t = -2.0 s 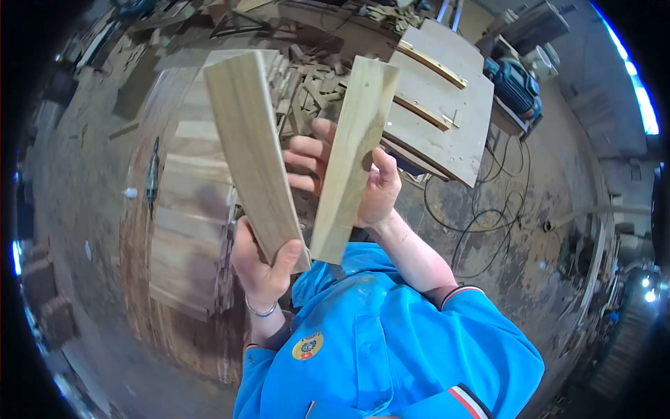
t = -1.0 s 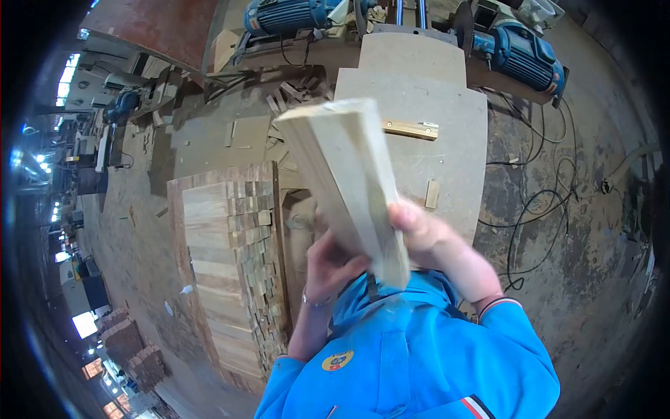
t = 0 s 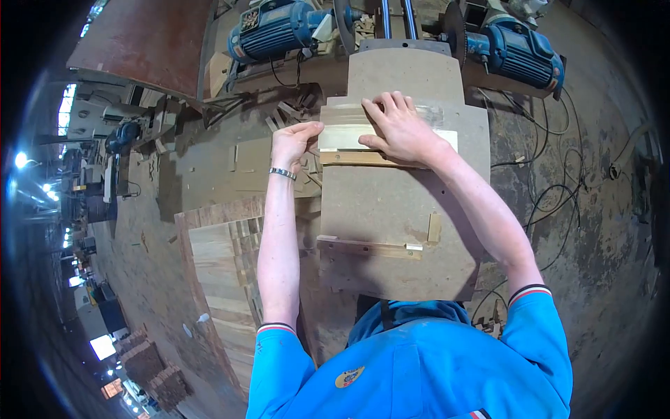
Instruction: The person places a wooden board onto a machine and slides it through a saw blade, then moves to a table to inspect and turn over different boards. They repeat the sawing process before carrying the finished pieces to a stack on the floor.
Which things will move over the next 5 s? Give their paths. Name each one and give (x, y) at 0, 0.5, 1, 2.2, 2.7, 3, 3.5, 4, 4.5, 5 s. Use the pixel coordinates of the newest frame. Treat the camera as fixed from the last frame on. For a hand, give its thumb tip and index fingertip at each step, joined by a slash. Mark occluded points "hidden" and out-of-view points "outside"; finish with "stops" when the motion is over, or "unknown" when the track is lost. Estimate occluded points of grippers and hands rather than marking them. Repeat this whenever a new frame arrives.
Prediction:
darker brown wooden board: (385, 115) (379, 120) (366, 88) outside (372, 23) (371, 56) (371, 114) (368, 196) (374, 216) (359, 212)
pale wooden board: (385, 139) (380, 142) (370, 106) outside (373, 37) (375, 73) (285, 233) (367, 222) (372, 237) (357, 232)
sliding saw table with wooden fences: (403, 183) (403, 183) (399, 155) (390, 28) (394, 78) (389, 131) (387, 216) stops
left hand: (320, 124)/(320, 124) (328, 202)/(323, 189) (386, 223)/(391, 209) (392, 43)/(394, 33) (393, 122)/(397, 108) (391, 198)/(396, 184) (331, 248)/(288, 189) (334, 225)/(345, 181) (337, 215)/(334, 183) (302, 216)/(293, 206)
right hand: (363, 137)/(367, 101) (348, 172)/(369, 103) (348, 135)/(359, 70) (354, 7)/outside (367, 47)/(370, 13) (379, 85)/(367, 45) (320, 270)/(246, 170) (329, 340)/(323, 305) (341, 258)/(345, 210) (356, 261)/(363, 203)

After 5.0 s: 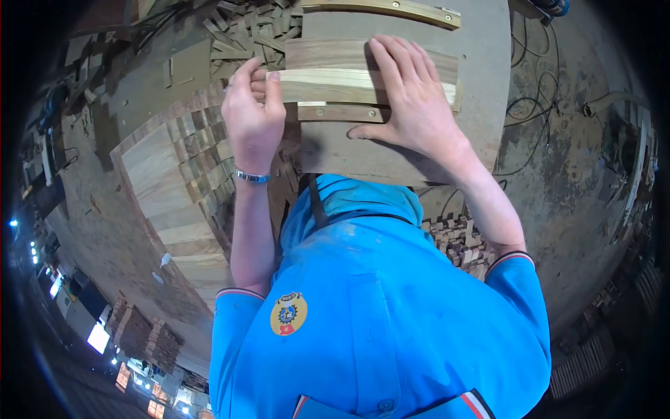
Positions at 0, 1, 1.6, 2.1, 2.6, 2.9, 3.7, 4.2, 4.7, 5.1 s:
darker brown wooden board: (368, 58) outside hidden hidden hidden hidden (356, 27) (243, 295) (270, 372) (257, 328)
pale wooden board: (362, 87) outside hidden hidden hidden outside (358, 38) (259, 243) hidden hidden
sliding saw table with wooden fences: (398, 68) outside hidden hidden hidden outside (383, 27) (383, 27) (383, 27) hidden
left hand: (275, 73)/(259, 63) (256, 65)/(258, 63) (291, 127)/(277, 123) (306, 136)/(296, 136) (323, 188)/(316, 188) (322, 196)/(320, 195) (321, 226)/(324, 225) (295, 286)/(248, 271) (283, 356)/(270, 350) (258, 322)/(263, 317)
right hand: (358, 129)/(379, 42) (356, 31)/outside unknown

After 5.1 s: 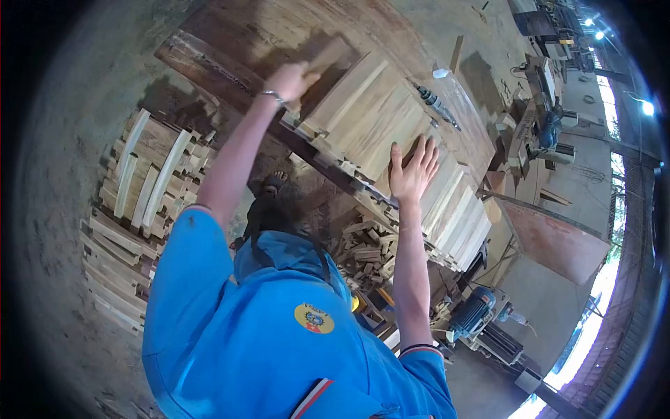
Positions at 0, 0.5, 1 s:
darker brown wooden board: (319, 65) (300, 79) hidden
left hand: (319, 75)/(305, 72) (246, 155)/(246, 155) (152, 243)/(148, 258)

